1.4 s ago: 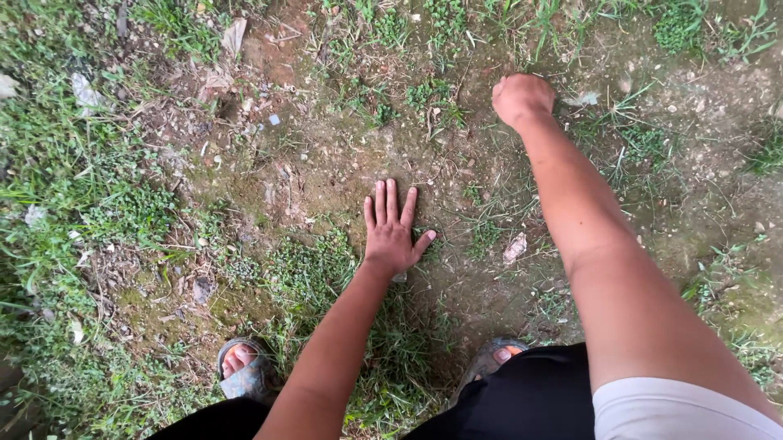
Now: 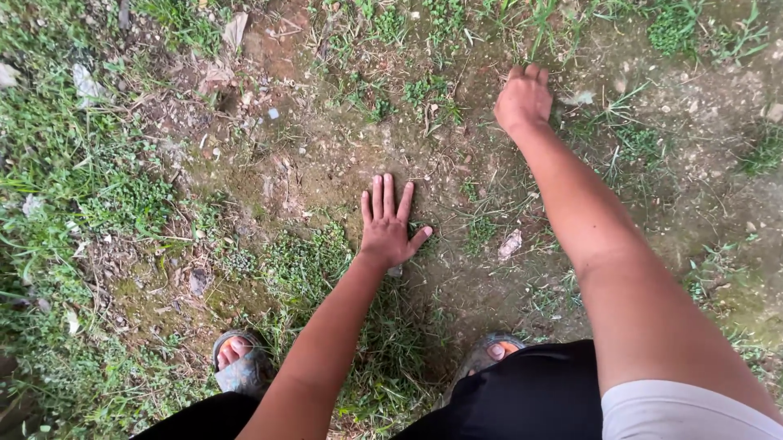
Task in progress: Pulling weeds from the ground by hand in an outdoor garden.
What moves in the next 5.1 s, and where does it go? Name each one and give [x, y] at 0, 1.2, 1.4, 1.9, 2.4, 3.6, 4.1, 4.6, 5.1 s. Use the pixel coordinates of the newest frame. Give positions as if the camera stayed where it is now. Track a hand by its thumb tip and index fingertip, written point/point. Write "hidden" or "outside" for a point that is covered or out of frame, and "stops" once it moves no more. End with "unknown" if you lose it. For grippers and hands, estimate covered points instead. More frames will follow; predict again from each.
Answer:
small green weed clump: [514, 73] [411, 209] [402, 225] [500, 246] stops
left hand: [431, 228]/[407, 181] [401, 199]/[400, 181] [398, 202]/[404, 204] [398, 265]/[405, 237] [494, 251]/[486, 207] [499, 255]/[483, 206] [504, 262]/[489, 211] [496, 262]/[483, 209] [496, 260]/[483, 207]
right hand: [506, 94]/[522, 73] [406, 201]/[403, 180] [408, 227]/[401, 204] [540, 214]/[527, 199] [561, 188]/[572, 152] [611, 120]/[619, 146] [555, 162]/[556, 168] [573, 163]/[579, 162] [595, 149]/[614, 121]

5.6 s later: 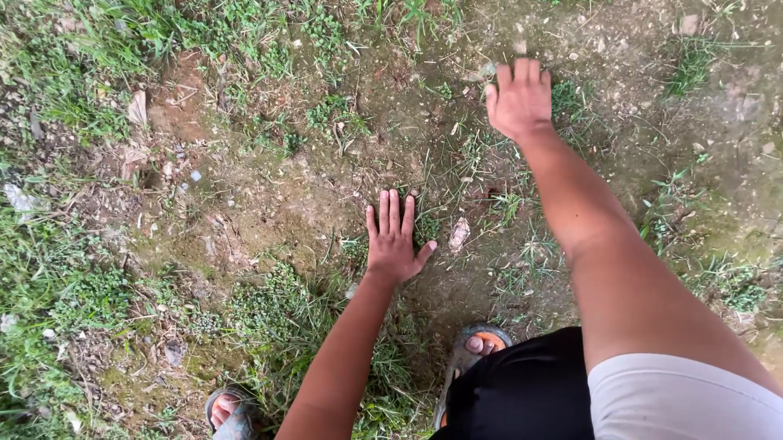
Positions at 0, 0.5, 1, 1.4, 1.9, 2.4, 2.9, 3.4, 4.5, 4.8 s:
tuft of weed stems: hidden [485, 90] [516, 96] [521, 73] [514, 82] [522, 76] [507, 87] [507, 131] [574, 103] [532, 140]
right hand: [498, 91]/[512, 72] [493, 100]/[498, 101] [506, 104]/[516, 114] [513, 82]/[531, 95] [513, 88]/[533, 94] [526, 88]/[537, 71] [508, 94]/[521, 99] [509, 140]/[519, 127] [581, 108]/[588, 119] [533, 143]/[543, 147]

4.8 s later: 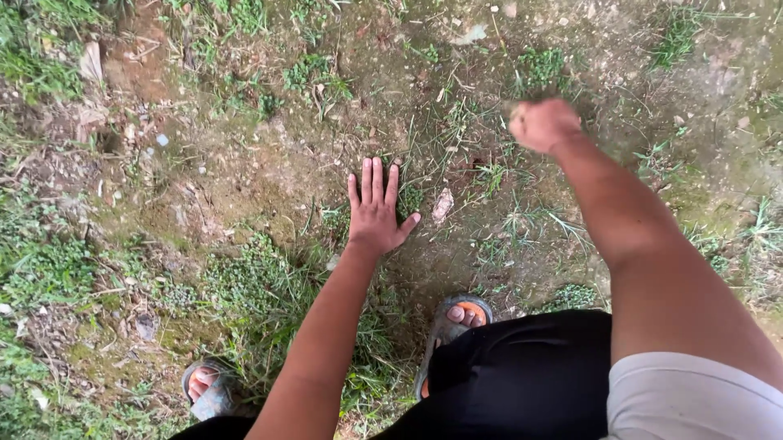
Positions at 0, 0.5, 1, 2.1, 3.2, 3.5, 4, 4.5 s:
tuft of weed stems: [516, 114] [485, 161] hidden hidden hidden hidden hidden hidden
left hand: [418, 212]/[391, 163] [413, 214]/[388, 163] [404, 217]/[387, 169] [395, 217]/[381, 171] [395, 217]/[381, 171] [404, 220]/[379, 169] [414, 227]/[381, 168] [415, 231]/[390, 167]
right hand: [518, 116]/[527, 121] [500, 166]/[504, 157] [513, 178]/[477, 169] [511, 153]/[505, 144] [493, 155]/[502, 139] [493, 158]/[501, 140] [503, 157]/[512, 141] [490, 153]/[511, 125]

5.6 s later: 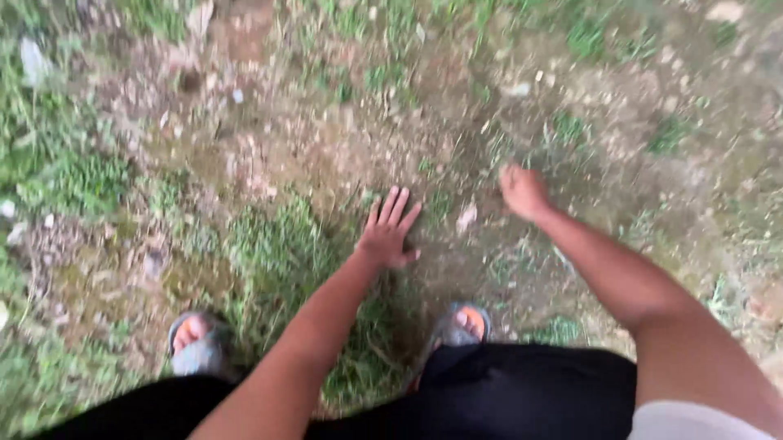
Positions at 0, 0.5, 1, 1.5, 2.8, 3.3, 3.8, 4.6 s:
left hand: [415, 264]/[415, 211] [396, 196]/[394, 189] [367, 195]/[358, 197] [349, 198]/[336, 161] [339, 166]/[342, 177] [394, 244]/[359, 237] [384, 224]/[360, 215] [386, 229]/[357, 211]
right hand: [500, 170]/[505, 179] [412, 192]/[393, 209] [477, 184]/[473, 187] [452, 202]/[455, 200] [451, 195]/[455, 196] [449, 192]/[463, 201] [427, 200]/[464, 207] [441, 213]/[456, 204]

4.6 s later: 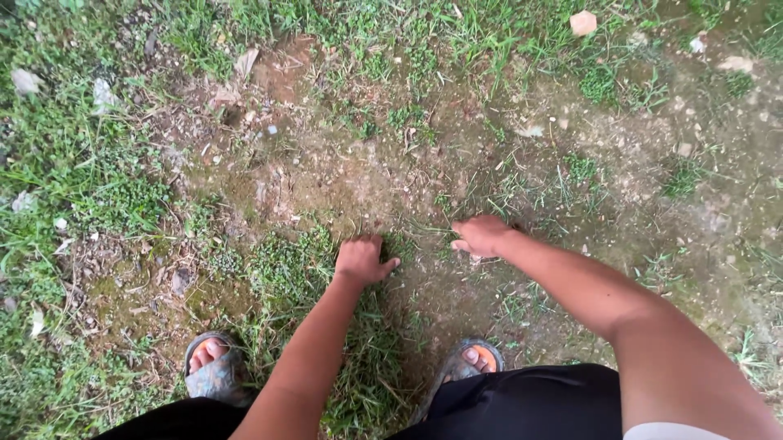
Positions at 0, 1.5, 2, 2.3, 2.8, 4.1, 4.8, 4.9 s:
bunch of thin grass blades: [440, 231] [425, 245] [424, 240] [431, 238] [405, 258] [422, 248] [424, 256] [419, 258]
left hand: [398, 263]/[372, 245] [392, 257]/[376, 247] [395, 257]/[388, 243] [393, 252]/[376, 234] [385, 249]/[372, 243] [398, 281]/[384, 278] [404, 278]/[396, 266] [405, 275]/[397, 264]
right hand: [451, 249]/[465, 241] [437, 258]/[450, 262] [441, 255]/[452, 262] [444, 253]/[459, 260] [416, 270]/[432, 276] [432, 262]/[448, 266] [432, 270]/[449, 273] [431, 274]/[439, 274]

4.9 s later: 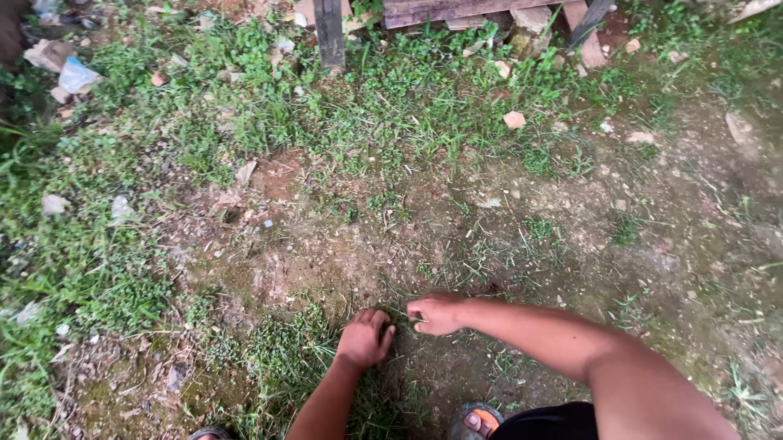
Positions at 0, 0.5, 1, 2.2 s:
bunch of thin grass blades: [404, 313] [422, 312] [421, 325] [404, 319]
right hand: [417, 327]/[425, 326] [428, 322]/[435, 325] [425, 328]/[442, 329] [405, 334]/[413, 339]

